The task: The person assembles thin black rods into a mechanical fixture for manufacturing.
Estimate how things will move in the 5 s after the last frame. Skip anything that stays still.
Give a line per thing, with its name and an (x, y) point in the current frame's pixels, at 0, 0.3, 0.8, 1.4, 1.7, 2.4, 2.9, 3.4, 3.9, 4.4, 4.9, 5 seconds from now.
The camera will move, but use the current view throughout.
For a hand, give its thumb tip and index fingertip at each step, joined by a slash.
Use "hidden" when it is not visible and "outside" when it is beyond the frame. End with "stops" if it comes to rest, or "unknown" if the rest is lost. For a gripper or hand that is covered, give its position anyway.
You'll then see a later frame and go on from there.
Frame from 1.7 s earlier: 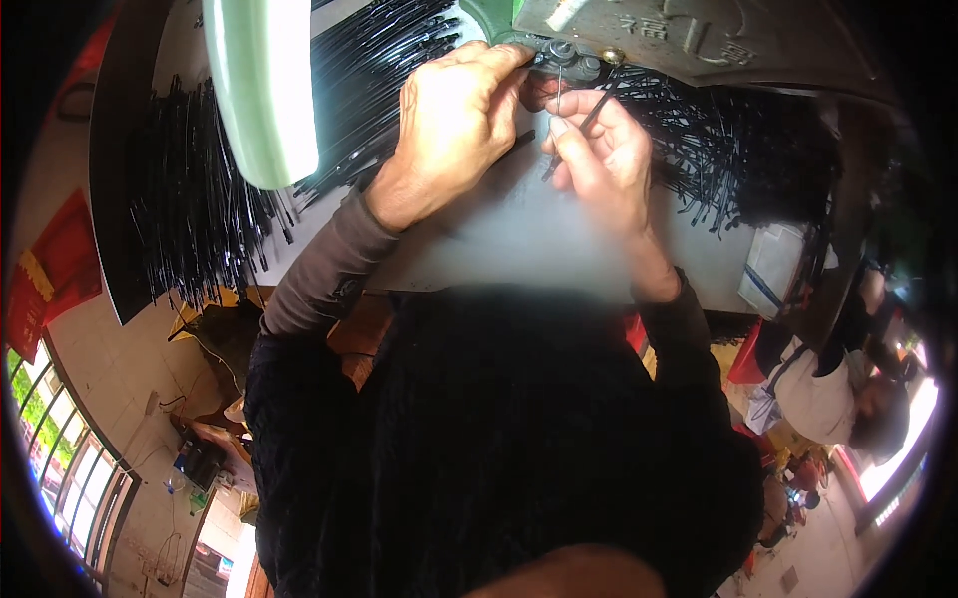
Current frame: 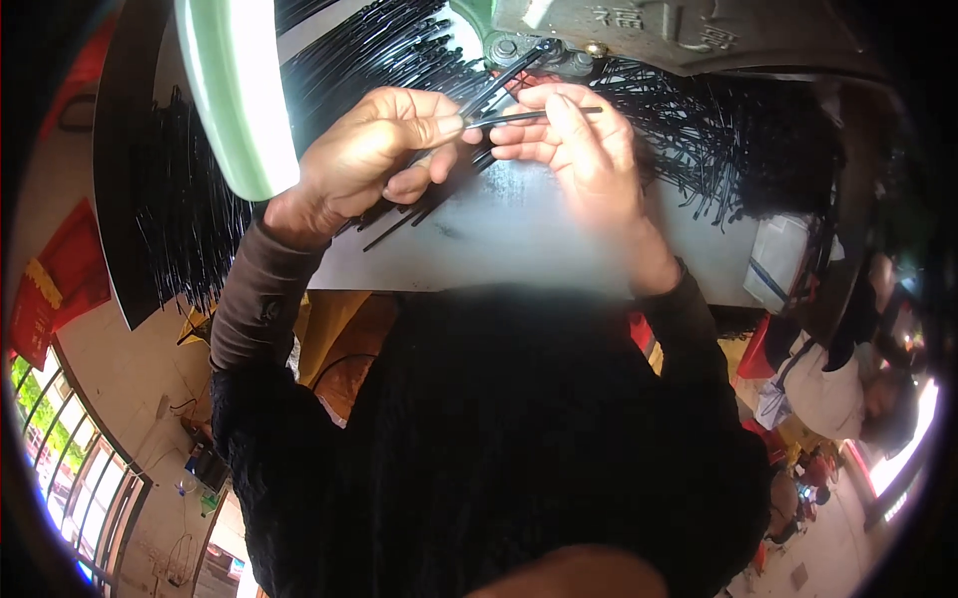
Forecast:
bundle of long black rods: (476, 105) (467, 108) (476, 108) (519, 38) (511, 37) (513, 37) (586, 152) (530, 157) (507, 138) (489, 157) stops
short black rod with wire tip: (536, 115) (524, 110) (547, 89) hidden hidden hidden hidden hidden hidden hidden hidden hidden
left hand: (458, 113)/(469, 140) (446, 115)/(461, 148) (406, 95)/(435, 117) (467, 31)/(496, 39) (463, 33)/(488, 40) (445, 33)/(464, 33) (498, 90)/(522, 91) (524, 85)/(544, 87) (540, 78)/(542, 76) (536, 78)/(535, 48) (542, 76)/(548, 49) (542, 73)/(548, 47)
right hand: (560, 96)/(528, 95) (548, 86)/(515, 87) (614, 75)/(571, 73) (666, 61)/(632, 53) (664, 61)/(629, 56) (653, 63)/(623, 60) (763, 175)/(767, 165) (623, 114)/(616, 100) (573, 75)/(569, 78) (565, 72)/(559, 76) (571, 65)/(569, 66) (575, 65)/(566, 72)

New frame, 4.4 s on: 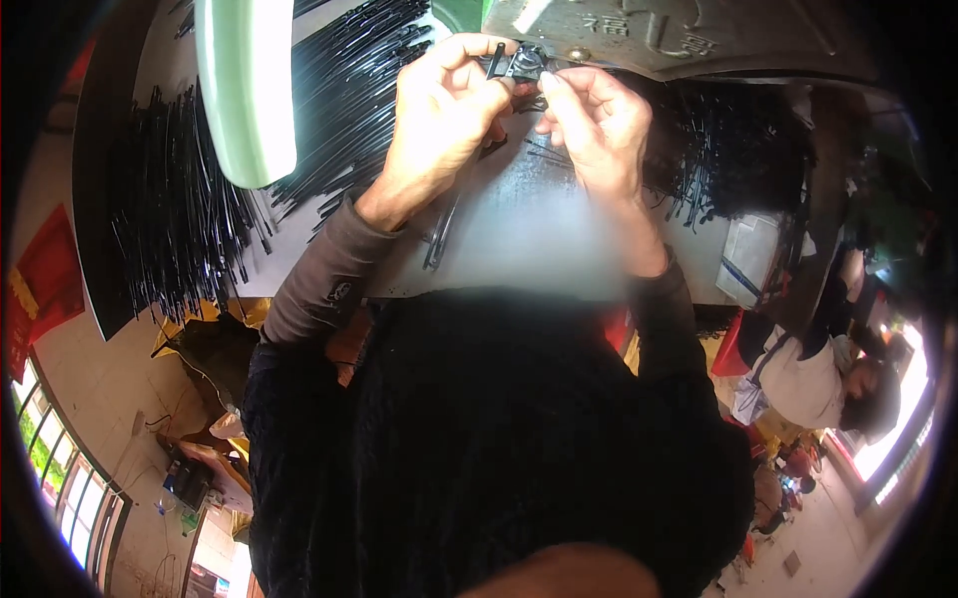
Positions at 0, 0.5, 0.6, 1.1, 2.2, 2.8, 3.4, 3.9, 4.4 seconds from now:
bundle of long black rods: (467, 161) (470, 160) (466, 161) (502, 150) (414, 159) hidden hidden hidden hidden
bundle of long black rods: hidden hidden hidden hidden hidden hidden (454, 150) (464, 130) (463, 113)
short black rod with wire tip: hidden hidden hidden hidden hidden hidden hidden (528, 134) (527, 108)
left hand: (515, 84)/(515, 55) (520, 82)/(527, 56) (521, 79)/(527, 54) (536, 69)/(529, 48) (449, 40)/(460, 35) (436, 187)/(439, 174) (436, 153)/(444, 149) (448, 137)/(450, 138) (445, 121)/(449, 119)
right hand: (543, 79)/(537, 82) (549, 72)/(546, 73) (553, 72)/(544, 79) (525, 114)/(519, 149) (517, 203)/(523, 190) (583, 137)/(589, 137) (545, 149)/(545, 133) (523, 147)/(526, 140) (518, 118)/(518, 110)

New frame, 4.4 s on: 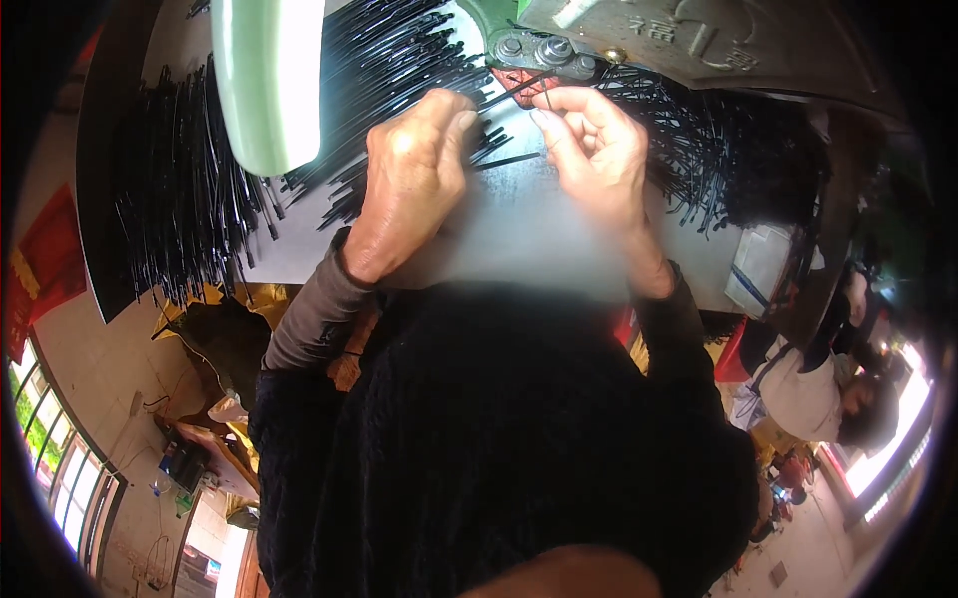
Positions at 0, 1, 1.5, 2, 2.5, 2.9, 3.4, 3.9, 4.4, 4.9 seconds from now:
bundle of long black rods: (482, 106) (501, 70) (499, 66) (499, 125) (490, 145) (519, 86) (505, 67) (513, 68) (542, 56) hidden
short black rod with wire tip: (548, 105) (563, 67) (561, 69) (583, 153) (595, 229) stops
thin black wire pin: hidden hidden hidden hidden hidden (544, 93) (541, 102) (547, 97) (574, 79) (574, 73)
left hand: (463, 113)/(468, 111) (477, 82)/(492, 70) (480, 76)/(489, 63) (499, 137)/(495, 143) (491, 159)/(482, 158) (509, 100)/(513, 102) (500, 77)/(498, 68) (508, 76)/(508, 67) (520, 73)/(533, 54) (525, 68)/(535, 51)
right hand: (538, 114)/(538, 105) (557, 76)/(549, 72) (566, 73)/(550, 75) (631, 136)/(627, 121) (629, 170)/(629, 164) (562, 99)/(572, 94) (531, 113)/(529, 97) (538, 105)/(532, 98) (563, 87)/(554, 84) (564, 85)/(555, 81)

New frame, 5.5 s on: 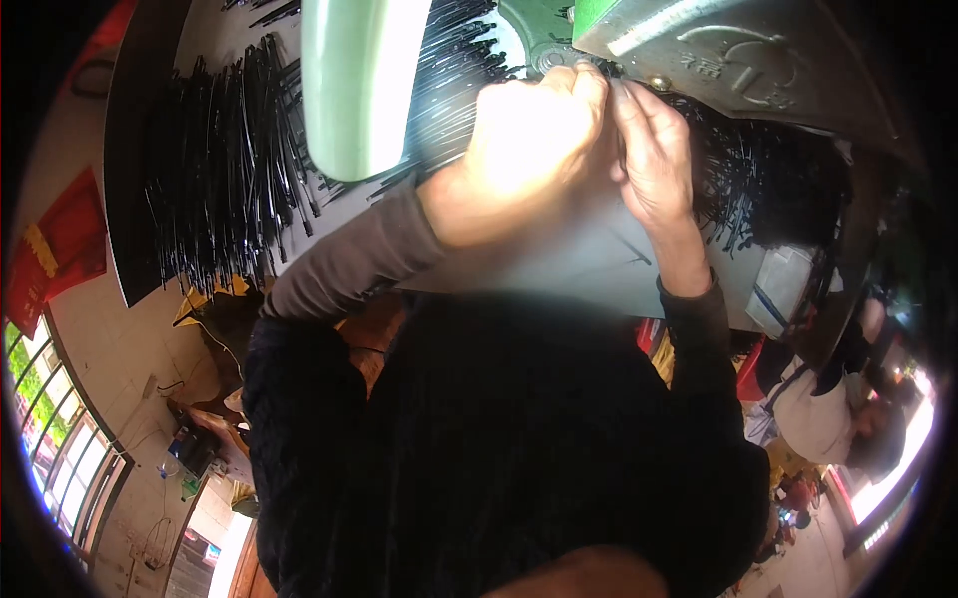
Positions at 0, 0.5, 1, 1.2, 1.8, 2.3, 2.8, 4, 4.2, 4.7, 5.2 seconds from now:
bundle of long black rods: hidden (453, 53) (551, 71) (539, 68) (563, 71) (584, 65) (585, 65) (530, 118) (514, 124) (494, 121) (522, 119)
short black rod with wire tip: (635, 251) (635, 251) (635, 251) (635, 251) (619, 139) (628, 129) (622, 129) (589, 136) (585, 132) (564, 118) (574, 118)
thin black wire pin: (617, 93) (581, 138) (615, 145) (608, 138) (590, 120) (609, 106) (606, 104) hidden hidden hidden hidden
left hand: (563, 113)/(588, 70) (462, 56)/(460, 41) (539, 82)/(545, 60) (530, 78)/(535, 60) (555, 79)/(552, 64) (569, 80)/(577, 65) (565, 80)/(573, 63) (522, 129)/(528, 133) (498, 132)/(510, 155) (465, 127)/(491, 141) (483, 138)/(492, 147)
right hand: (608, 85)/(587, 90) (588, 112)/(569, 100) (619, 157)/(629, 139) (624, 186)/(626, 178) (582, 128)/(581, 117) (598, 116)/(593, 104) (597, 116)/(593, 102) (624, 110)/(592, 108) (615, 110)/(581, 105) (598, 94)/(558, 99) (607, 96)/(562, 88)

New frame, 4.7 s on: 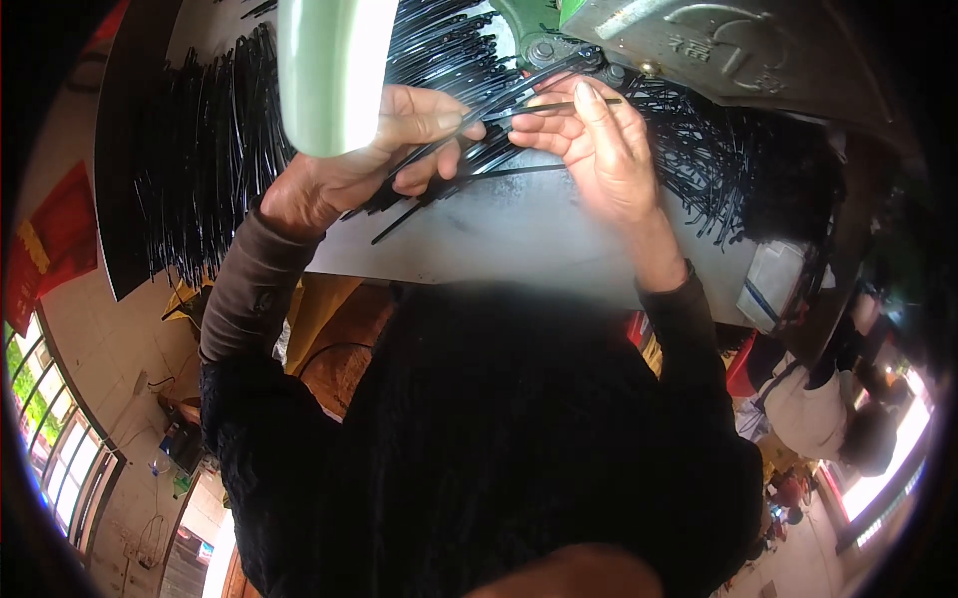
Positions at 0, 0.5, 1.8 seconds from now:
bundle of long black rods: (482, 111) (511, 108) (559, 57)
short black rod with wire tip: (554, 108) (564, 108) (613, 229)
left hand: (453, 116)/(479, 131) (471, 128)/(480, 136) (468, 19)/(487, 31)
right hand: (589, 84)/(548, 89) (598, 86)/(552, 78) (675, 71)/(635, 63)

